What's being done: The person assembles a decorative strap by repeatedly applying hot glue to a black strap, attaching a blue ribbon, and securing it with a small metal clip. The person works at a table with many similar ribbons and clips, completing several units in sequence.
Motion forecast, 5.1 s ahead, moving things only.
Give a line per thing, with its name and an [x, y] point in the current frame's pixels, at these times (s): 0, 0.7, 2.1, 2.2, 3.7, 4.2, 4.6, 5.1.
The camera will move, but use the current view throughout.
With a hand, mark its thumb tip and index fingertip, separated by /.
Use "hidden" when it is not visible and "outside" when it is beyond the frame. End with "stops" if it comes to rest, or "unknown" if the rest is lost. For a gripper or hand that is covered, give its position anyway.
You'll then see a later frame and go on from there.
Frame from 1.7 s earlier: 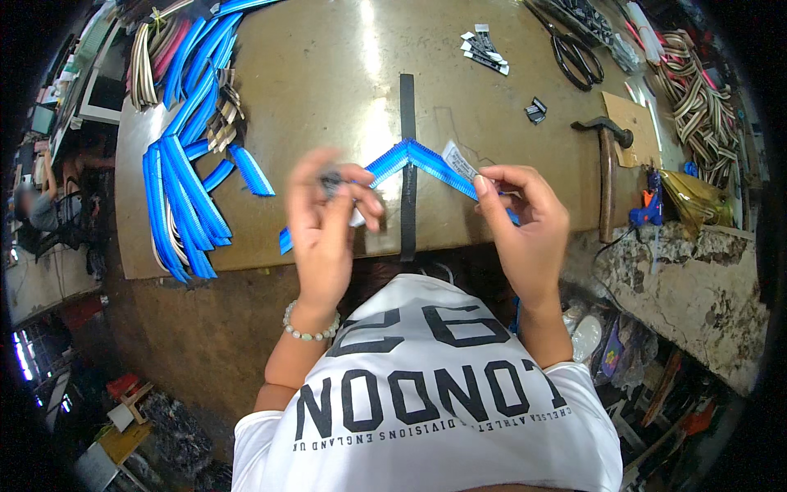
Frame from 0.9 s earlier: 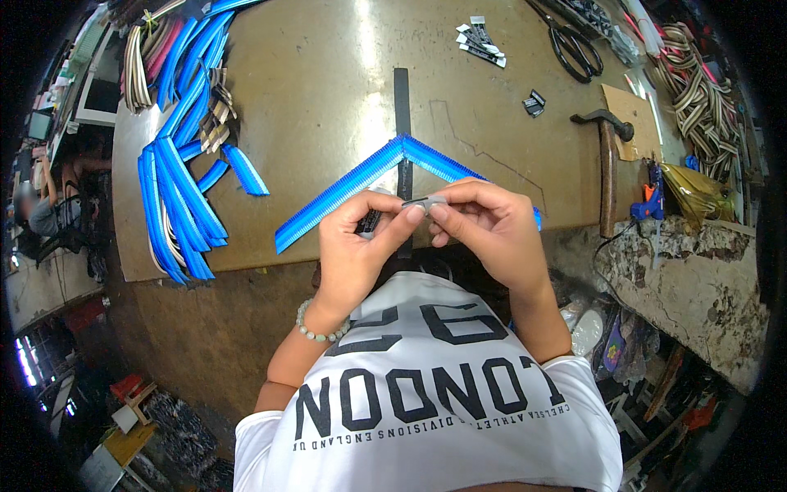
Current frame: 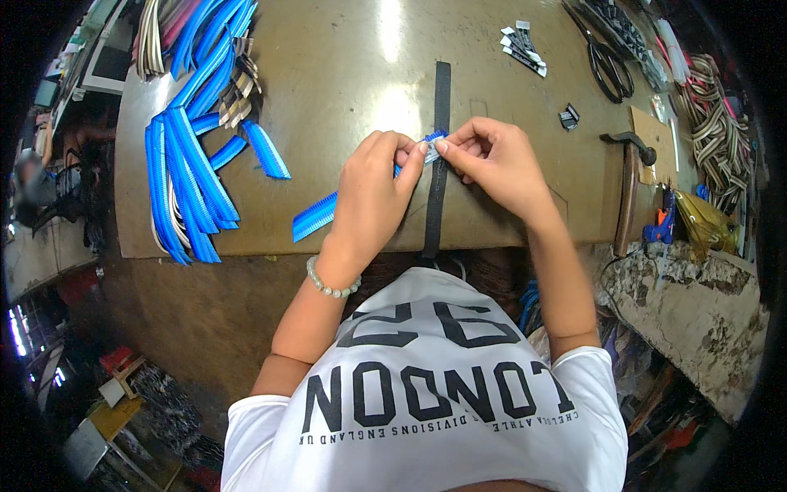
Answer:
blue V-shaped ribbon: [437, 139] [442, 143] [447, 147] [447, 146] outside outside stops
black strap: [439, 170] [439, 170] [444, 99] [444, 98] outside outside stops
claw hammer: [630, 178] [630, 178] [630, 178] [636, 170] [627, 161] stops
left hand: [422, 153]/[409, 153] [423, 153]/[415, 147] [438, 155]/[440, 130] [437, 154]/[440, 129] outside outside outside [398, 16]/[374, 61]
right hand: [440, 145]/[450, 149] [462, 169]/[488, 169] [602, 115]/[620, 109] [616, 140]/[634, 143] [614, 168]/[628, 174] [669, 216]/[666, 230] [659, 220]/[648, 245] [662, 228]/[656, 227]

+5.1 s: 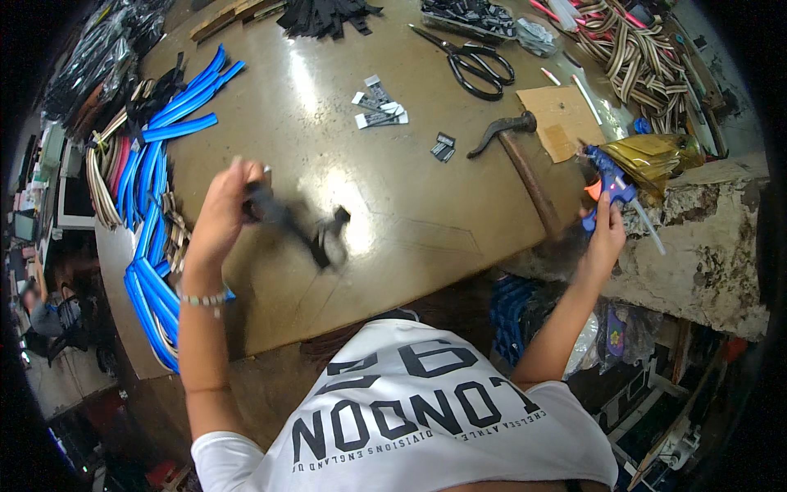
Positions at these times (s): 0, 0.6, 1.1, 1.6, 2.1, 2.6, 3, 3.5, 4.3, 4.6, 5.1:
black and white fabric label: hidden hidden hidden [311, 283] [301, 271] [299, 266] [304, 268] [309, 268] [293, 273] hidden hidden
blue hot glue gun: [609, 178] [591, 139] [591, 139] [591, 139] [591, 139] [595, 109] [360, 197] [343, 197] [603, 139] [586, 156] [586, 156]
black strap: [295, 225] [274, 266] [316, 239] [320, 210] [308, 218] [313, 227] [309, 218] [308, 217] [291, 220] [293, 213] [293, 213]
blue V-shaped ribbon: hidden hidden hidden hidden hidden hidden hidden hidden hidden [142, 264] [96, 250]
left hand: [247, 149]/[250, 191] [273, 261]/[270, 268] [344, 307]/[343, 305] [354, 297]/[340, 260] [349, 295]/[330, 247] [348, 289]/[329, 242] [352, 292]/[331, 243] [353, 294]/[332, 244] [330, 285]/[302, 242] [145, 256]/[136, 267] [104, 254]/[90, 262]
right hand: [605, 190]/[602, 190] [518, 195]/[495, 193] [290, 171]/[284, 162] [281, 113]/[289, 103] [549, 182]/[545, 181] [583, 126]/[612, 117] [393, 210]/[398, 141] [377, 203]/[376, 153] [598, 137]/[610, 150] [585, 174]/[582, 198] [552, 145]/[547, 137]

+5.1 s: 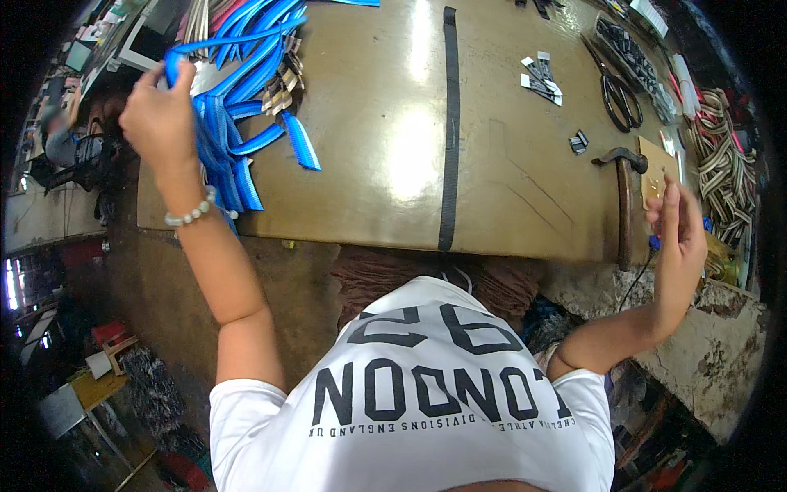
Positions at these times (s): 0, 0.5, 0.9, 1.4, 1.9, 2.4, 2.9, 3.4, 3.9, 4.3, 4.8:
black and white fabric label: hidden hidden hidden hidden hidden hidden hidden hidden hidden [356, 179] [389, 151]
blue hot glue gun: [679, 213] [679, 213] [679, 213] [679, 213] [679, 213] [684, 213] [523, 112] [518, 157] [681, 226] stops
blue V-shaped ribbon: [176, 58] [544, 57] [455, 122] [451, 136] [449, 135] [453, 138] [453, 138] [454, 137] [456, 135] [457, 143] [466, 144]
small folded gray tag: hidden hidden hidden hidden hidden hidden hidden hidden [579, 142] [578, 141] [471, 176]
left hand: [185, 63]/[159, 69] [248, 95]/[230, 18] [440, 128]/[422, 123] [433, 144]/[414, 141] [437, 148]/[434, 139] [439, 148]/[436, 139] [438, 151]/[430, 140] [437, 149]/[429, 141] [411, 161]/[404, 149] [356, 206]/[376, 180] [437, 180]/[427, 168]
right hand: [670, 188]/[661, 182] [655, 146]/[640, 21] [471, 132]/[474, 120] [469, 145]/[470, 136] [467, 157]/[465, 142] [676, 199]/[673, 216] [510, 130]/[529, 115] [504, 181]/[521, 162] [674, 223]/[673, 243] [578, 138]/[588, 139] [477, 196]/[476, 178]

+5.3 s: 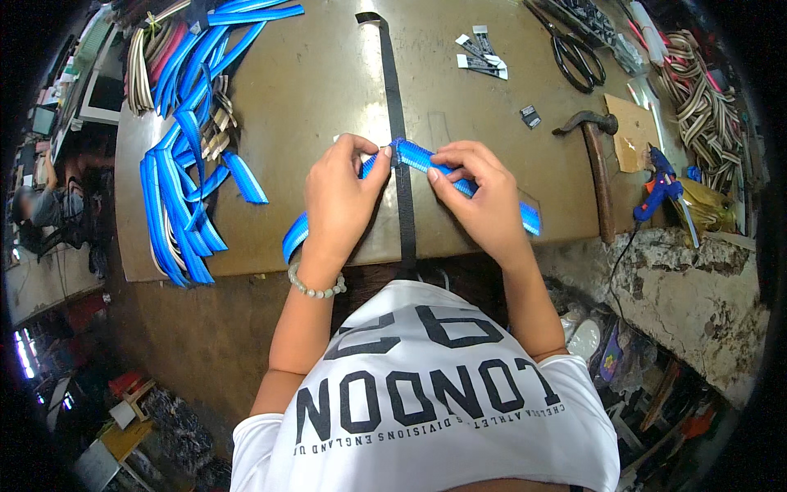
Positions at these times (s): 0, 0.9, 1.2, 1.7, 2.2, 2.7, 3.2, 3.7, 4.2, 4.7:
claw hammer: [598, 164] [598, 164] [598, 164] [598, 164] [598, 164] [545, 154] [458, 161] [601, 162] stops
black strap: [397, 130] [396, 136] [401, 128] [403, 134] [398, 129] [385, 123] [385, 123] [400, 117] [411, 133] [393, 148]
blue V-shaped ribbon: [401, 150] [400, 155] [397, 163] [401, 166] [401, 161] [394, 163] [393, 160] [412, 154] [396, 187] [401, 167]
left hand: [386, 152]/[367, 154] [388, 168]/[384, 155] [392, 167]/[386, 156] [401, 164]/[389, 150] [382, 167]/[389, 144] [361, 184]/[355, 175] [371, 183]/[363, 171] [390, 181]/[381, 192] [389, 191]/[382, 179] [385, 171]/[377, 156]
right hand: [435, 176]/[436, 159] [423, 218]/[404, 199] [418, 143]/[406, 133] [412, 139]/[408, 131] [435, 197]/[425, 162] [509, 170]/[519, 181] [479, 181]/[492, 187] [545, 160]/[546, 143] [401, 187]/[413, 195] [415, 170]/[387, 139]

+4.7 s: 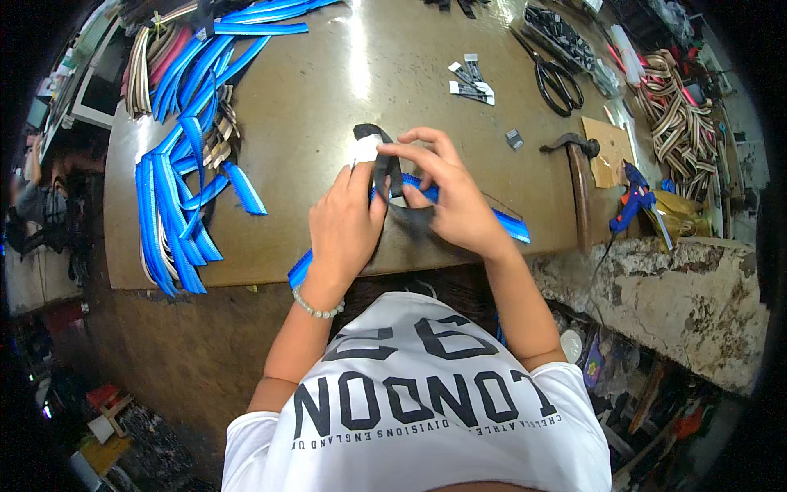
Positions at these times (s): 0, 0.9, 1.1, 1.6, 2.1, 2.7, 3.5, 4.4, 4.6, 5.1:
black and white fabric label: hidden hidden hidden hidden hidden hidden [353, 206] [353, 236] [376, 250] [437, 286]
blue hot glue gun: [636, 196] [636, 196] [636, 196] [602, 156] [481, 159] [466, 171] [627, 186] [663, 193] [634, 183] [638, 187]
black strap: [389, 166] [404, 222] [407, 209] stops
left hand: [380, 188]/[373, 174] [387, 193]/[396, 178] [386, 188]/[387, 168] [374, 209]/[376, 199] [375, 203]/[377, 192] [374, 202]/[376, 192] [378, 204]/[359, 150] [349, 232]/[352, 214] [364, 237]/[365, 224] [424, 272]/[417, 254]
right hand: [409, 187]/[385, 157] [455, 304]/[429, 290] [607, 224]/[608, 246] [602, 174]/[612, 159] [481, 178]/[495, 154] [461, 192]/[476, 157] [620, 187]/[639, 194] [642, 193]/[649, 194] [621, 185]/[629, 190] [469, 279]/[458, 263]

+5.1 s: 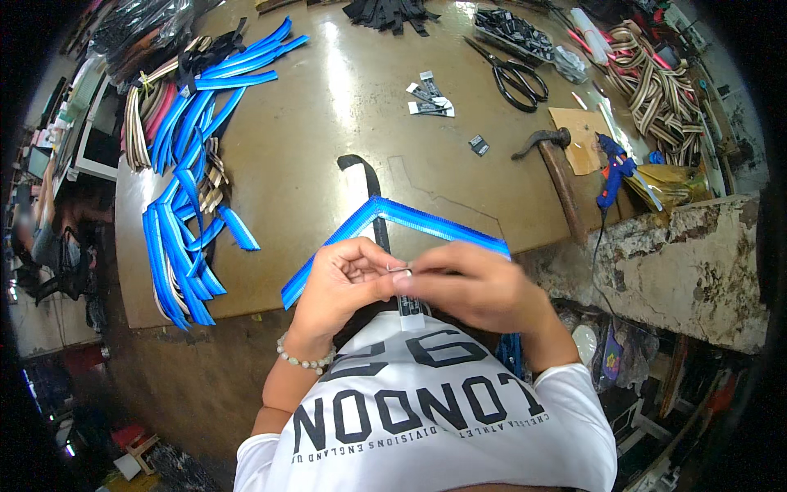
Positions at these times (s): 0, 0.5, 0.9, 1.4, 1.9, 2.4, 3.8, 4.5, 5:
black and white fabric label: [408, 295] [385, 267] [387, 253] [392, 233] [391, 231] [391, 234] [383, 212] [391, 211] [392, 212]
black strap: [380, 228] [380, 228] [380, 228] [380, 228] [380, 228] [380, 228] [380, 228] [380, 224] [369, 172]
left hand: [395, 284]/[388, 268] [386, 262]/[388, 250] [387, 260]/[384, 245] [375, 236]/[374, 227] [373, 237]/[370, 224] [375, 244]/[375, 235] [367, 233]/[359, 222] [370, 218]/[360, 216] [376, 223]/[371, 203]
right hand: [440, 286]/[421, 271] [403, 274]/[396, 261] [402, 262]/[403, 251] [396, 244]/[390, 231] [390, 241]/[383, 227] [391, 243]/[385, 232] [389, 214]/[405, 217] [388, 204]/[387, 195] [379, 131]/[371, 132]

